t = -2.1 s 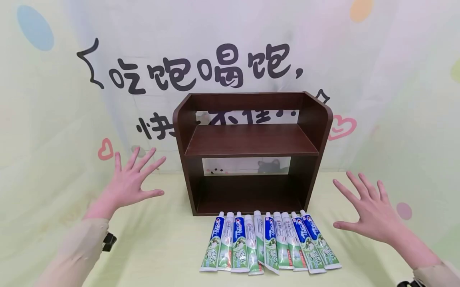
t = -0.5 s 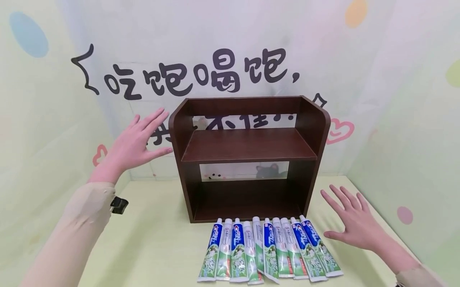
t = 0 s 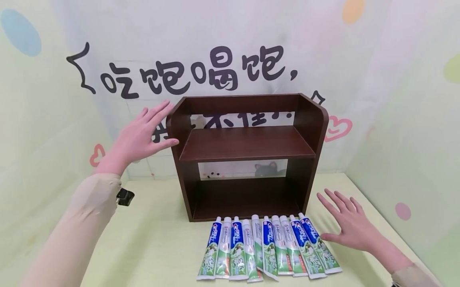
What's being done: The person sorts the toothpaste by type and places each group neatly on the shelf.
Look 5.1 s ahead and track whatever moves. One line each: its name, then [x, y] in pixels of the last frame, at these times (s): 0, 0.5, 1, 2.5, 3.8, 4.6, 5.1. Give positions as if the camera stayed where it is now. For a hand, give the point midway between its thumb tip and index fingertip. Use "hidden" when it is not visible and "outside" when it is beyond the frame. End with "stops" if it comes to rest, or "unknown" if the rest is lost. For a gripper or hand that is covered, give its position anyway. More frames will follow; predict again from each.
right hand: [310, 215] [308, 221] [306, 226] [305, 236] stops

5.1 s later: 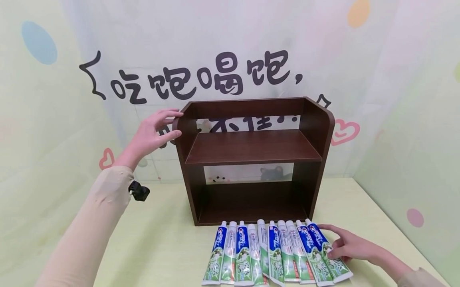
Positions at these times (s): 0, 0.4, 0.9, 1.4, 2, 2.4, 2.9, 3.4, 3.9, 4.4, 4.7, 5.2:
blue and green Crest toothpaste tube: [326, 250] [327, 249] [319, 237] [304, 222] [279, 180] [264, 158] [250, 140] [233, 128] [220, 125] [212, 129] [207, 131] [203, 135]
right hand: [313, 238] [316, 238] [312, 225] [295, 210] [273, 171] [258, 152] [244, 133] [228, 122] [216, 120] [208, 123] [203, 126] [199, 130]

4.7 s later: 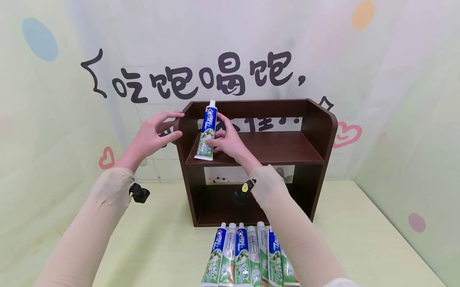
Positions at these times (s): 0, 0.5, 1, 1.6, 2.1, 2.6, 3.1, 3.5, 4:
blue and green Crest toothpaste tube: [208, 132] [205, 135] [204, 137] [202, 139] [200, 140] [200, 142] stops
right hand: [204, 126] [201, 130] [198, 135] [197, 138] [195, 140] [195, 143] [194, 146] stops

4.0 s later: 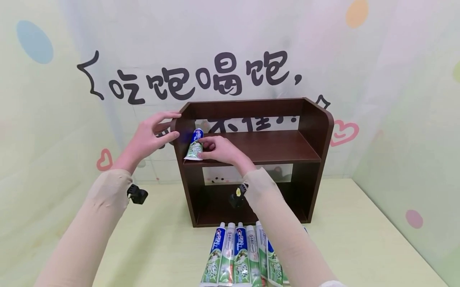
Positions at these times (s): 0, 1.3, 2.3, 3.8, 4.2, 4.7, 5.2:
right hand: [191, 148] [235, 150] [285, 177] [304, 219] [300, 230] [299, 237] [298, 241]

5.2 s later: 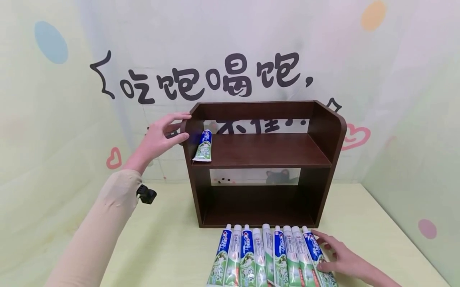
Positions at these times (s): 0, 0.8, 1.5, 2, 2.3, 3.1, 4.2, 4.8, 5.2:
blue and green Crest toothpaste tube: [318, 259] [317, 258] [318, 259] [319, 260] [319, 261] [314, 248] [291, 202] [280, 179] [268, 164]
right hand: [305, 245] [304, 246] [303, 247] [306, 244] [305, 245] [300, 228] [280, 184] [271, 163] [261, 151]

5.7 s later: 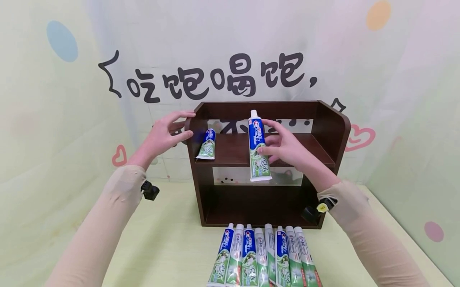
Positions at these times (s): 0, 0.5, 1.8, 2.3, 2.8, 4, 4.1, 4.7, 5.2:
blue and green Crest toothpaste tube: [258, 147] [246, 133] [234, 138] [235, 139] [235, 142] stops
right hand: [251, 135] [241, 122] [227, 130] [228, 134] [227, 138] [227, 142] stops

